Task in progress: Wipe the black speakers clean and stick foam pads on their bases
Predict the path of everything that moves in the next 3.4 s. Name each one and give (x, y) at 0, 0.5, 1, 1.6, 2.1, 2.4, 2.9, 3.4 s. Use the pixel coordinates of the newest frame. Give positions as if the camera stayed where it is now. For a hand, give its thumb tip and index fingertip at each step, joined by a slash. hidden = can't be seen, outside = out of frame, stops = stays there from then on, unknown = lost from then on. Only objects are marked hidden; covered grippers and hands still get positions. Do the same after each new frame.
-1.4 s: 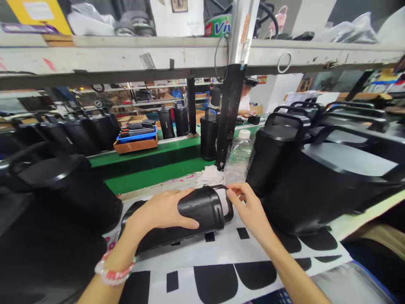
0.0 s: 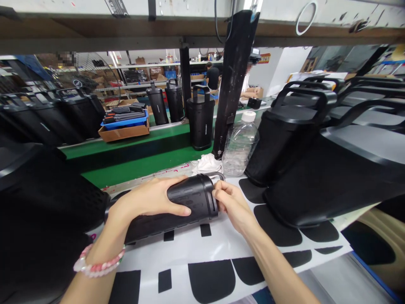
black speaker with carry handle: (169, 208) (168, 209) (168, 208) (168, 208) (168, 208) (168, 208) (166, 220) (173, 215)
left hand: (190, 209)/(193, 180) (190, 210)/(192, 180) (189, 211)/(191, 180) (190, 211)/(191, 179) (190, 210)/(191, 179) (189, 211)/(190, 179) (190, 240)/(177, 184) unknown
right hand: (212, 192)/(222, 198) (212, 192)/(223, 199) (211, 193)/(222, 198) (211, 191)/(221, 198) (212, 193)/(222, 199) (211, 192)/(223, 200) (213, 200)/(215, 192) (204, 195)/(206, 177)

